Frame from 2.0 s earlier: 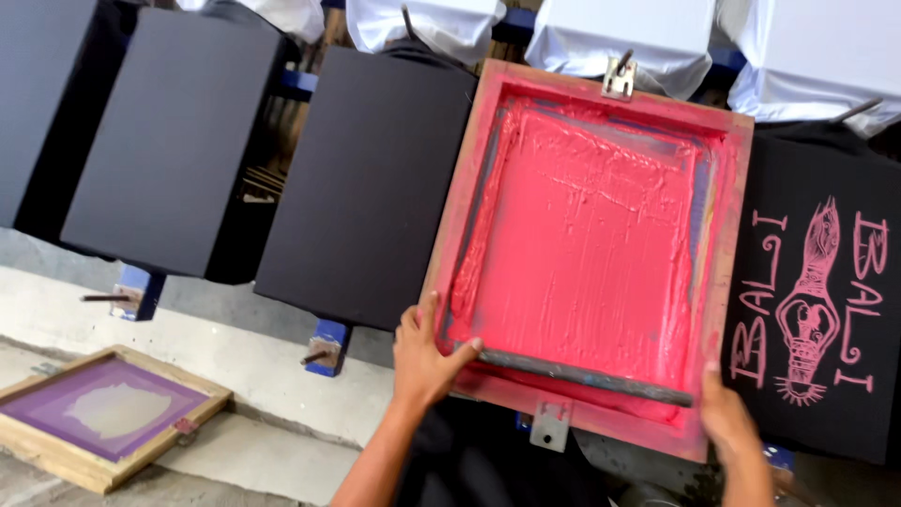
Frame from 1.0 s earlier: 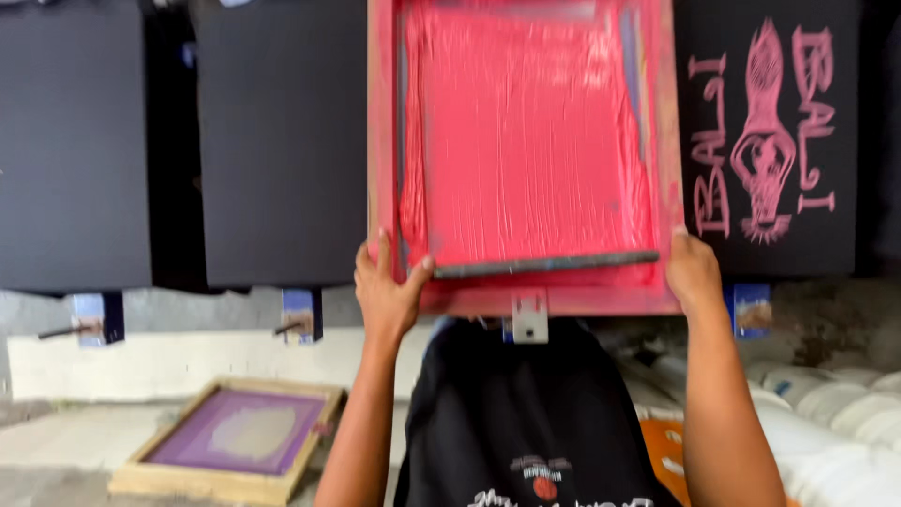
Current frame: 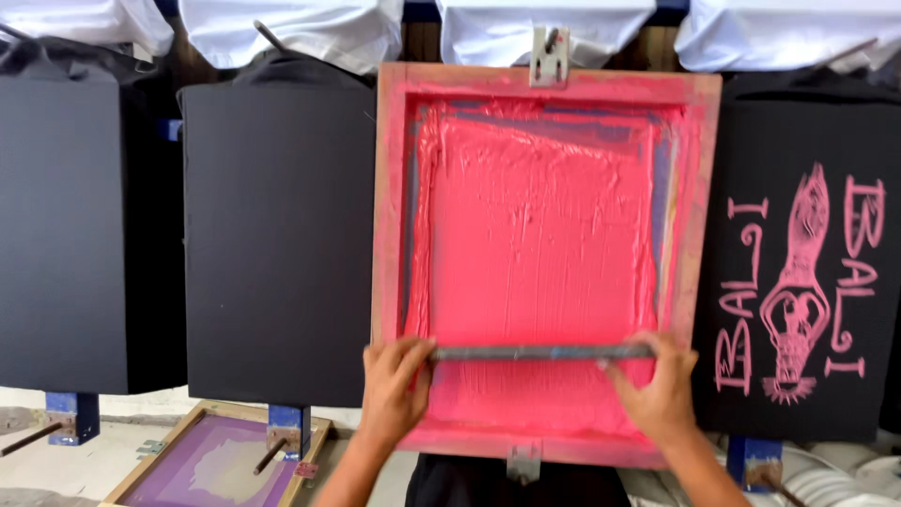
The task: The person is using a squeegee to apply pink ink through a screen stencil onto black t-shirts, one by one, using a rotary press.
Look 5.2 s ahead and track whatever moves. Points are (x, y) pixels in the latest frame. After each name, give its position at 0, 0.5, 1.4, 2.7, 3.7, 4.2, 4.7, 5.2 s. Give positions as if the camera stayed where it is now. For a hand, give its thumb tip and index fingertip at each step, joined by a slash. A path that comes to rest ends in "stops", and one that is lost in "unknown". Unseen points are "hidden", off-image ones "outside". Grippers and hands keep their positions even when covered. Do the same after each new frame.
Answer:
wooden screen frame with pink ink: (542, 265) (542, 265) (542, 265) (542, 265) (536, 295) (535, 279) (534, 278) (534, 298)
dark gray squeegee: (538, 352) (568, 159) (552, 393) (540, 448) outside (535, 348) (536, 278) (525, 481)
left hand: (423, 351)/(431, 327) (468, 173)/(469, 148) (445, 401)/(454, 383) (446, 448)/(452, 451) outside outside outside (394, 469)/(348, 418)
right hand: (596, 356)/(630, 324) (617, 174)/(676, 146) (614, 395)/(652, 386) (612, 456)/(643, 471) outside/(538, 503) (525, 359)/(521, 343) (539, 288)/(529, 278) (616, 479)/(614, 438)

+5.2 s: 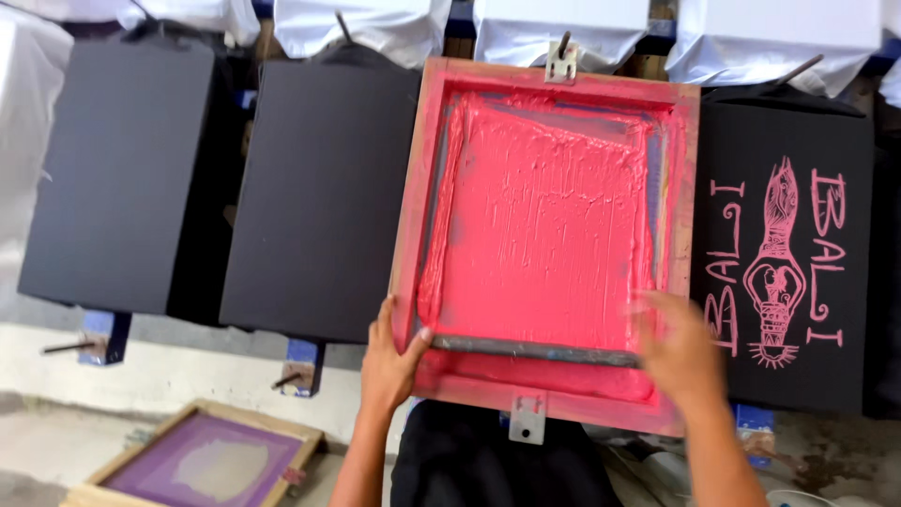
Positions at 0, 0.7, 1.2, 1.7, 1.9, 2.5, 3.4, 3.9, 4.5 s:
wooden screen frame with pink ink: (546, 242) (543, 243) (529, 187) (521, 199) (514, 210) stops
dark gray squeegee: (538, 351) (547, 373) (514, 318) (514, 319) (509, 320) (511, 315) (517, 316) (520, 308) (511, 320)
left hand: (427, 329)/(388, 295) (413, 354)/(375, 307) (404, 306)/(370, 277) (407, 305)/(376, 270) (407, 301)/(378, 266) (412, 303)/(380, 266) (409, 297)/(387, 262) (409, 290)/(389, 255) (400, 305)/(381, 272)
right hand: (617, 340)/(615, 316) (713, 358)/(700, 383) (661, 323)/(651, 339) (659, 325)/(658, 337) (654, 325)/(655, 335) (655, 317)/(661, 332) (686, 153)/(685, 143) (730, 145)/(725, 150) (777, 374)/(769, 395)

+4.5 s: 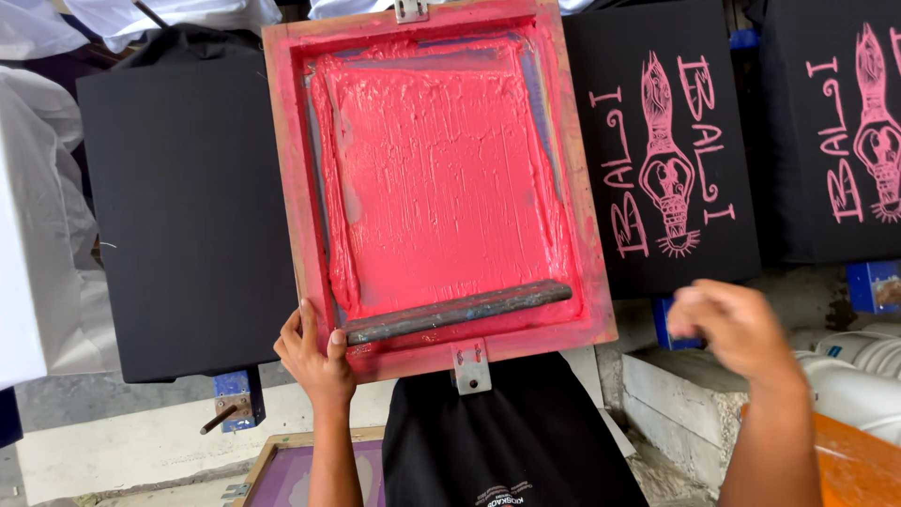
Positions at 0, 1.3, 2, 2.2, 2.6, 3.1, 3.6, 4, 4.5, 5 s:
dark gray squeegee: (456, 311) (457, 321) (457, 312) (448, 306) (430, 255) outside (453, 279) (449, 221) (409, 32) (451, 285)
left hand: (336, 333)/(309, 302) (335, 344)/(311, 312) (342, 338)/(308, 310) (341, 328)/(307, 303) (340, 276)/(331, 249) (322, 36)/(316, 1) (375, 305)/(371, 293) (363, 245)/(359, 219) (327, 73)/(319, 44) (374, 312)/(368, 302)
right hand: (703, 297)/(701, 319) (676, 326)/(670, 332) (594, 306)/(589, 334) (574, 310)/(593, 316) (500, 259)/(514, 225) (458, 12)/outside (510, 263)/(535, 249) (503, 215)/(528, 196) (459, 35)/(494, 8) (509, 273)/(536, 266)

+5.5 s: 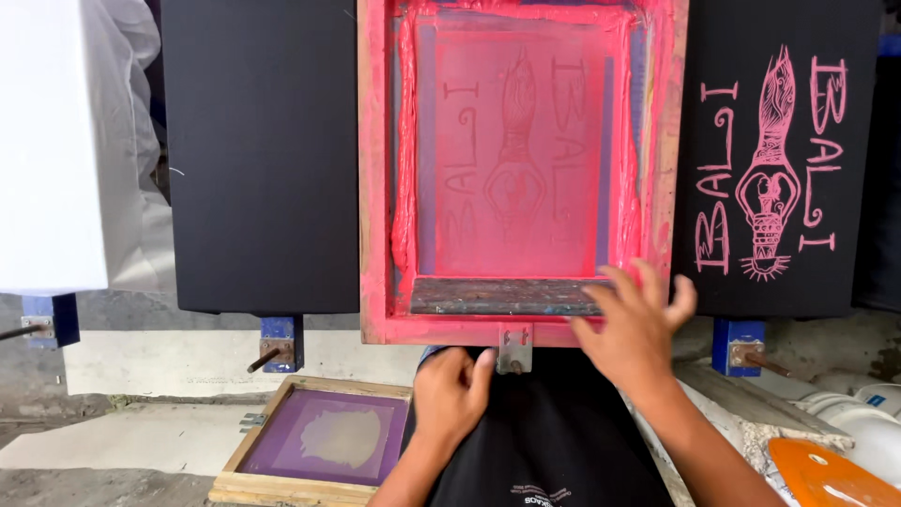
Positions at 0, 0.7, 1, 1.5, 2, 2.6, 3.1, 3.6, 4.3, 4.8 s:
wooden screen frame with pink ink: (518, 155) (520, 168) (524, 172) (522, 169) (520, 167) (501, 188) (310, 193) (310, 172) (302, 154) (309, 165)
dark gray squeegee: (518, 296) (547, 328) (520, 264) (508, 44) (522, 299) (455, 331) (181, 349) (173, 318) (228, 302) (213, 90)
left hand: (480, 347)/(459, 355) (509, 385)/(494, 414) (504, 373)/(492, 402) (495, 355)/(471, 380) (391, 289)/(339, 260) (293, 318)/(245, 257) outside outside (105, 301)/(77, 262) (104, 111)/(95, 80)
right hand: (579, 309)/(589, 288) (536, 343)/(524, 317) (517, 275)/(505, 254) (512, 60)/(504, 45) (530, 319)/(518, 296) (616, 318)/(603, 349) (394, 300)/(397, 348) (399, 279)/(394, 326) (305, 307)/(310, 281) (278, 106)/(307, 69)

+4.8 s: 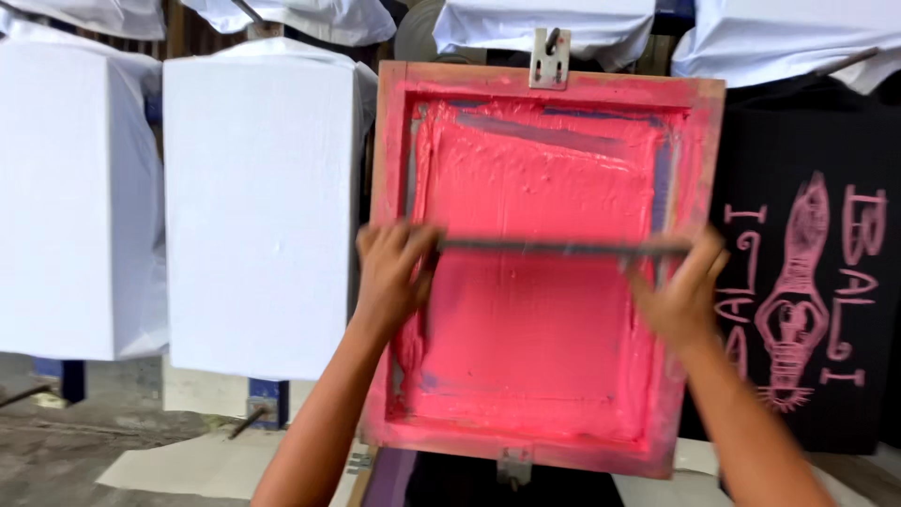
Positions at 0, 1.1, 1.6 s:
dark gray squeegee: (555, 248) (536, 434) (579, 114)
left hand: (435, 258)/(445, 234) (439, 423)/(447, 418) (463, 132)/(473, 108)
right hand: (616, 266)/(666, 239) (610, 436)/(641, 431) (641, 138)/(688, 120)

